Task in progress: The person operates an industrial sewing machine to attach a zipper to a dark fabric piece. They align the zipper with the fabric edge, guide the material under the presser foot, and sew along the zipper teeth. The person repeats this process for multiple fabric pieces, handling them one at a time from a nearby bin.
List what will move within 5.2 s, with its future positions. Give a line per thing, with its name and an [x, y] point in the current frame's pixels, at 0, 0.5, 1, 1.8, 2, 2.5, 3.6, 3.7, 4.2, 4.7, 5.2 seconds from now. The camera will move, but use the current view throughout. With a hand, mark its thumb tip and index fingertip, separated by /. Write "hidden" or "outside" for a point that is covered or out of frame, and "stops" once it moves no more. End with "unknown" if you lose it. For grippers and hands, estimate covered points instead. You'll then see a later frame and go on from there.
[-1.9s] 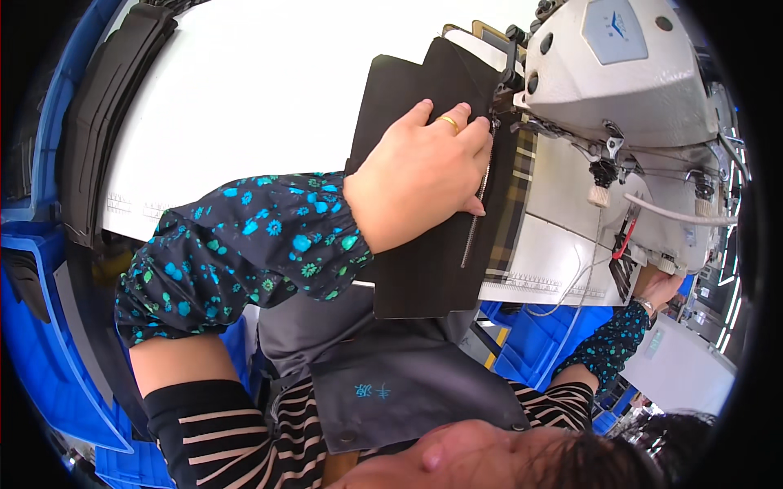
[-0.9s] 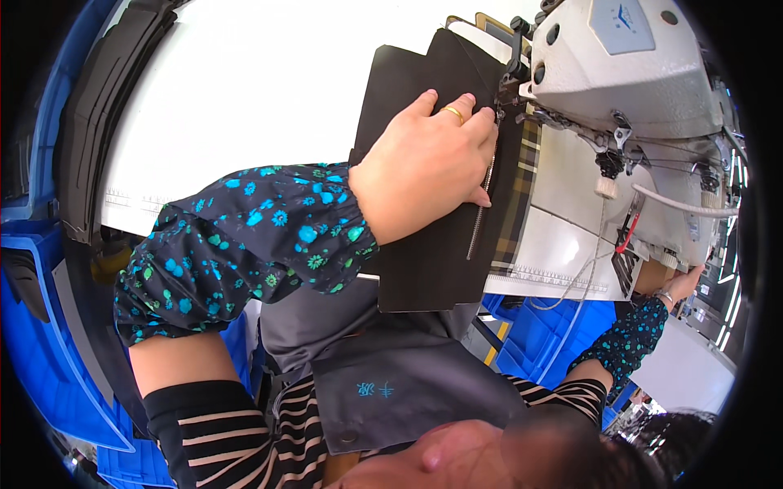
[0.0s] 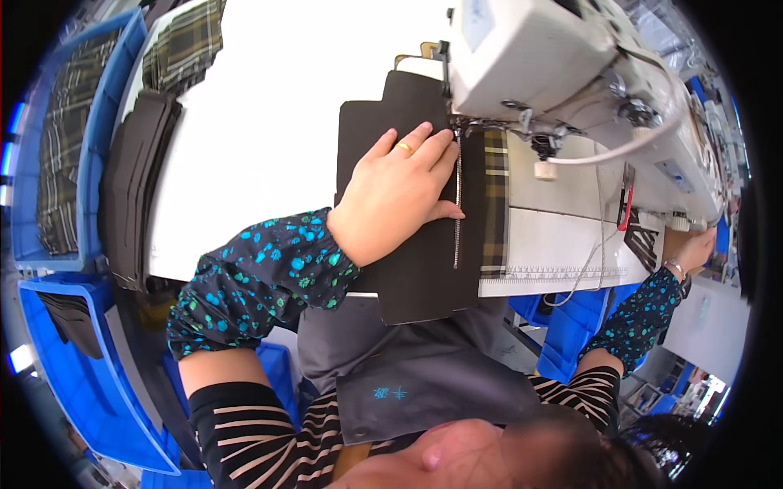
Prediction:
dark fabric piece with zipper and plaid lining: [422, 198] [421, 205] [423, 202] [423, 204] [422, 203] [421, 203] [422, 195] [423, 191] [425, 171] [427, 153] [427, 155]
left hand: [452, 210]/[453, 144] [441, 214]/[448, 142] [440, 209]/[450, 139] [436, 221]/[448, 156] [431, 232]/[444, 162] [431, 230]/[444, 158] [433, 222]/[444, 151] [431, 241]/[445, 172] [433, 226]/[445, 158] [439, 210]/[447, 141] [433, 215]/[443, 149]
right hand: [711, 229]/[706, 227] [461, 199]/[470, 162] [462, 193]/[478, 169] [480, 188]/[488, 149] [457, 225]/[464, 167] [458, 221]/[464, 162] [459, 209]/[479, 158] [459, 225]/[470, 160] [454, 239]/[463, 169] [458, 222]/[472, 169] [455, 230]/[461, 174]

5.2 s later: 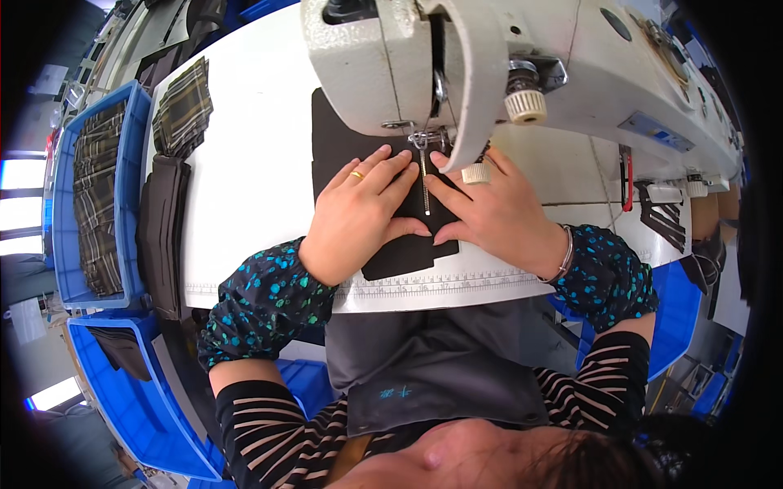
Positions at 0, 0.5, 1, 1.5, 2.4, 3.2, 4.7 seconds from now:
dark fabric piece with zipper and plaid lining: [398, 174] [398, 169] [392, 170] [390, 161] [391, 160] [390, 168] [389, 143]
left hand: [416, 230]/[411, 165] [416, 228]/[412, 162] [413, 281]/[409, 199] [394, 217]/[411, 187] [401, 216]/[413, 192] [398, 256]/[428, 217] [412, 188]/[417, 165]
right hand: [442, 240]/[435, 186] [442, 237]/[433, 180] [440, 246]/[432, 194] [471, 208]/[482, 193] [455, 235]/[452, 224] [463, 254]/[471, 254] [441, 190]/[454, 180]

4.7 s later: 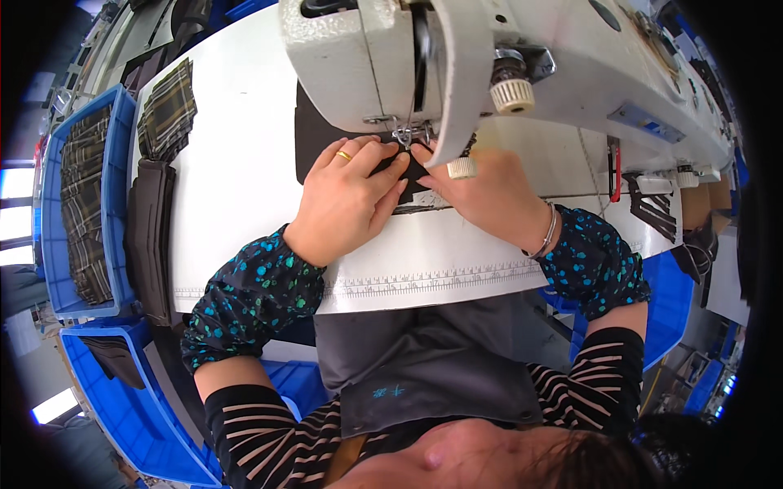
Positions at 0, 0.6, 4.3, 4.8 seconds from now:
dark fabric piece with zipper and plaid lining: [373, 139] [372, 138] [465, 145] [475, 149]
left hand: [397, 185]/[402, 162] [401, 187]/[403, 156] [426, 218]/[420, 180] [435, 215]/[436, 188]
right hand: [427, 186]/[440, 176] [432, 170]/[432, 165] [718, 167]/[715, 157] [715, 175]/[714, 167]

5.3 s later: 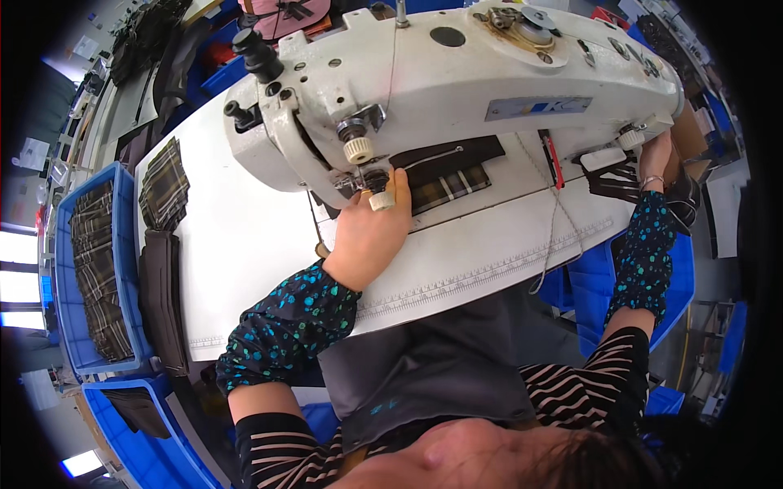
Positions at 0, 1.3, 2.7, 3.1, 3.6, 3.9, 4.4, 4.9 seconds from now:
dark fabric piece with zipper and plaid lining: [422, 174] [428, 171] [398, 176] [402, 176] [403, 182] stops
left hand: [391, 204]/[395, 173] [380, 226]/[391, 196] [330, 190]/[344, 162] [304, 177]/[308, 150] [360, 225]/[369, 200] [355, 230]/[369, 197] [359, 224]/[374, 193] [366, 221]/[377, 193]
right hand: [669, 116]/[659, 105] [426, 220]/[415, 200] [408, 208]/[407, 190] [415, 220]/[402, 188] [425, 219]/[400, 185] [672, 82]/[668, 71] [698, 110]/[694, 105] [702, 115]/[699, 102]

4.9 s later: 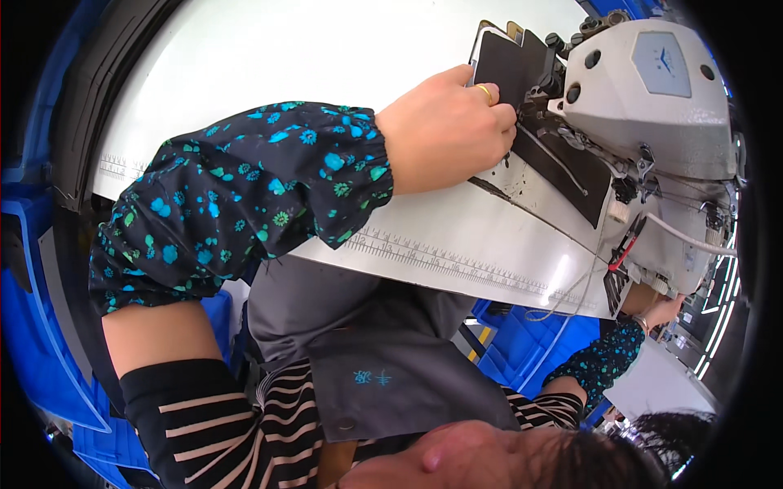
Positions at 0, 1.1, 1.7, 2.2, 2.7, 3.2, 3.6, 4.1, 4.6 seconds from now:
dark fabric piece with zipper and plaid lining: [538, 141] [530, 136] [531, 128] [533, 128] [533, 127] [537, 130] [497, 207] [489, 205] [491, 205]
left hand: [470, 139]/[500, 124] [462, 128]/[490, 115] [438, 131]/[479, 118] [428, 124]/[479, 114] [428, 122]/[479, 112] [423, 123]/[479, 107] [443, 139]/[470, 114] [443, 188]/[472, 122] [446, 190]/[478, 120]
right hand: [679, 295]/[684, 286] [517, 178]/[526, 154] [500, 153]/[511, 133] [498, 154]/[510, 128] [496, 151]/[509, 125] [492, 155]/[506, 129] [475, 198]/[493, 157] [464, 203]/[494, 141] [467, 206]/[497, 141]

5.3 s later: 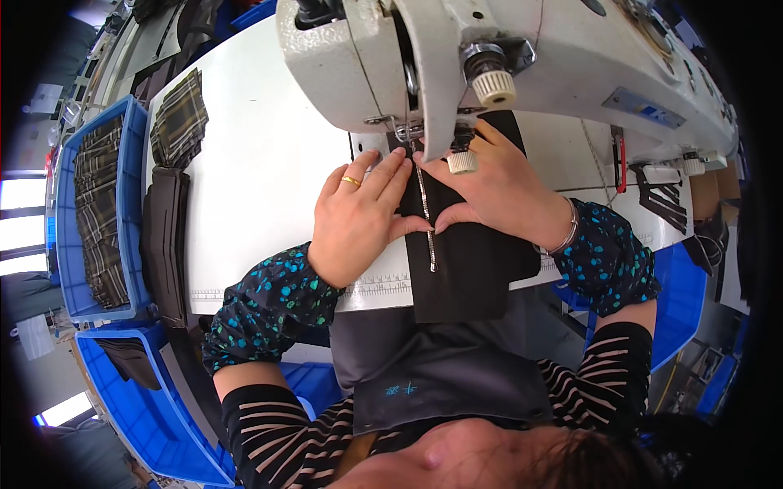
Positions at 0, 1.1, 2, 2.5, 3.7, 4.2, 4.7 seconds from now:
dark fabric piece with zipper and plaid lining: [462, 220] [464, 203] [462, 199] [460, 198] [473, 204] [471, 212] [464, 216]
left hand: [420, 225]/[403, 161] [389, 246]/[383, 233] [421, 284]/[431, 265] [420, 285]/[431, 264] [425, 282]/[422, 260] [410, 303]/[412, 280] [405, 308]/[408, 292]
right hand: [443, 230]/[432, 167] [460, 289]/[438, 252] [457, 281]/[433, 250] [465, 281]/[442, 246] [491, 272]/[475, 249] [514, 300]/[517, 297] [434, 269]/[423, 210]

